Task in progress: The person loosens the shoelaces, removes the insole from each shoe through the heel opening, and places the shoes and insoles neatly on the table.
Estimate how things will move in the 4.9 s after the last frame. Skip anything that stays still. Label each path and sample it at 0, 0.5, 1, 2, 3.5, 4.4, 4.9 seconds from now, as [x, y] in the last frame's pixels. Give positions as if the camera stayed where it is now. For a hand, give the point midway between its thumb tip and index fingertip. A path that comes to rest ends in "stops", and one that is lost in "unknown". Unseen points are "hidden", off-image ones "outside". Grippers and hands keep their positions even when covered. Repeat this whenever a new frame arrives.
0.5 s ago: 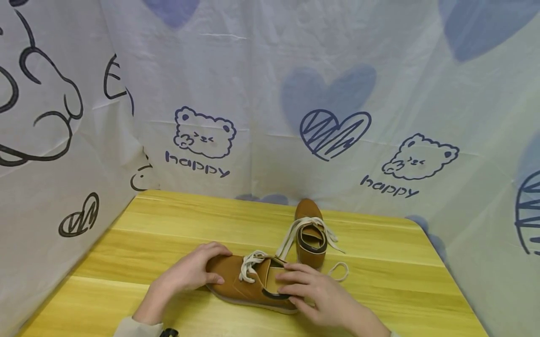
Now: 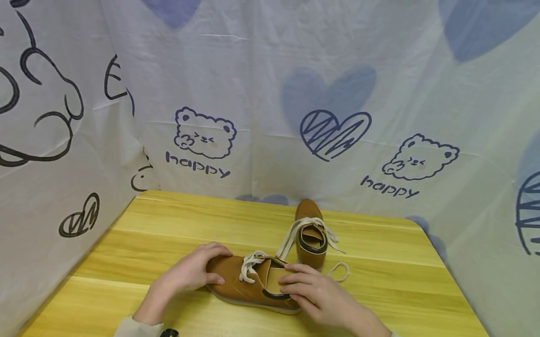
tan insole: [276, 281] [278, 280] [282, 281] [294, 280] [332, 274] [371, 222] [384, 223]
right hand: [282, 285] [287, 285] [295, 284] [314, 284] [366, 286] [383, 244] [390, 239]

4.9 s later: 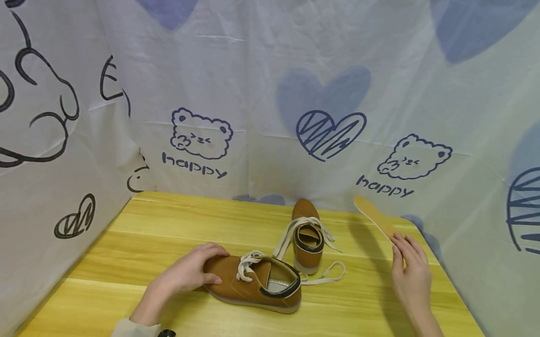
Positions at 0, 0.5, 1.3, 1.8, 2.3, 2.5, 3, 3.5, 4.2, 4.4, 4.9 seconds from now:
brown lace-up shoe: [252, 281] [252, 281] [252, 281] [252, 281] [252, 281] [252, 281] [252, 282] [252, 284] [252, 284] [249, 280] [235, 265]
tan insole: [379, 222] [377, 234] [366, 239] [365, 241] [366, 246] stops
right hand: [385, 237] [380, 240] [365, 250] [359, 255] [359, 243] [351, 239] [308, 252] [286, 267] [283, 278] [276, 280] [253, 269]

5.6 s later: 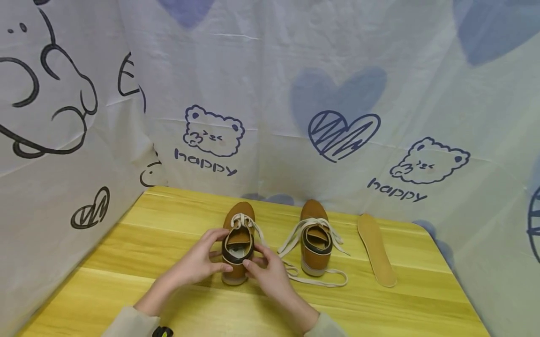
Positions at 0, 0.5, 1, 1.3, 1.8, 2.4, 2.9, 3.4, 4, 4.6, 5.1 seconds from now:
brown lace-up shoe: [239, 242] [244, 232] stops
brown lace-up shoe: [316, 237] [316, 237] [316, 237] [316, 237] [316, 237] [316, 238] [316, 238] [316, 240] [316, 250] [311, 269] [306, 285]
left hand: [231, 245] [236, 232] stops
right hand: [248, 247] [252, 236] [254, 236] [264, 235] [307, 225] [322, 228] [316, 230] [317, 234] [320, 244] [319, 262] [319, 279]

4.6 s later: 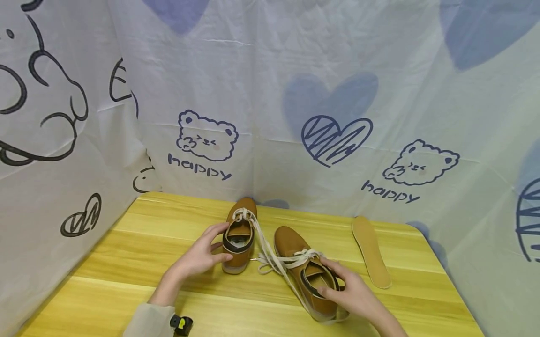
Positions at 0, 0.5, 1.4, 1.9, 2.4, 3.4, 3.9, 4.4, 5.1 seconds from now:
brown lace-up shoe: [306, 272] [301, 288] [284, 311] stops
white shoelace: [302, 256] [302, 256] [302, 256] [302, 256] [288, 306] [291, 303] [292, 302] [295, 299] [297, 297]
left hand: [231, 235] [231, 236] [230, 235] [244, 233] [268, 276] [237, 289] [235, 272] [274, 280] [278, 293]
right hand: [314, 265] [314, 282] [311, 297] [308, 277] [288, 281] [291, 283] [297, 278] [300, 275] [301, 272]

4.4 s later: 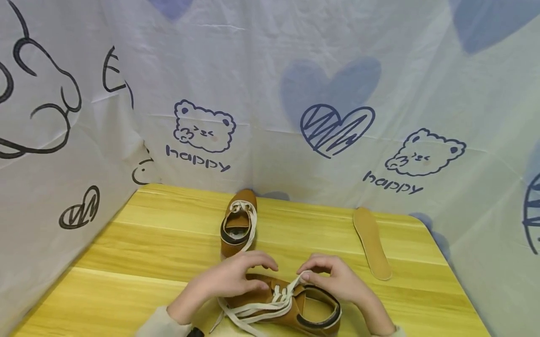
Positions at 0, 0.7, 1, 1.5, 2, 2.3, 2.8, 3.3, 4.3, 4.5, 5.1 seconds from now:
white shoelace: [286, 297] [287, 294] [291, 292] [294, 291] [293, 295] [291, 300] [298, 301] [303, 299] [305, 290] [306, 289] [311, 283]
left hand: [272, 273] [276, 285] unknown
right hand: [298, 268] [299, 265] [301, 262] [308, 250] [316, 239] [316, 235] [325, 231] [337, 225] [356, 221] [360, 220] [372, 219]

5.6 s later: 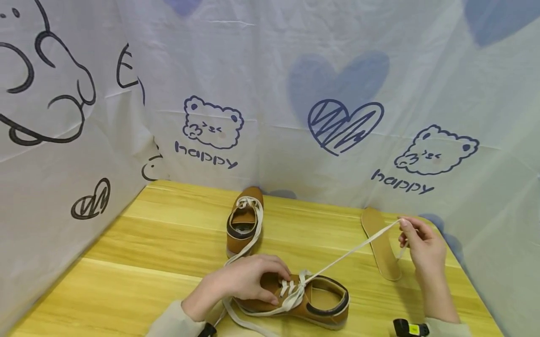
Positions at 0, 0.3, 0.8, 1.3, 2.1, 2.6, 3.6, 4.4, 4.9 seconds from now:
white shoelace: [320, 272] [323, 271] [328, 270] [333, 270] [341, 271] [349, 271] [356, 273] [338, 282] [323, 279]
right hand: [391, 216] [399, 216] [414, 216] [426, 218] [448, 222] [463, 225] [480, 239] [409, 212] [349, 221]

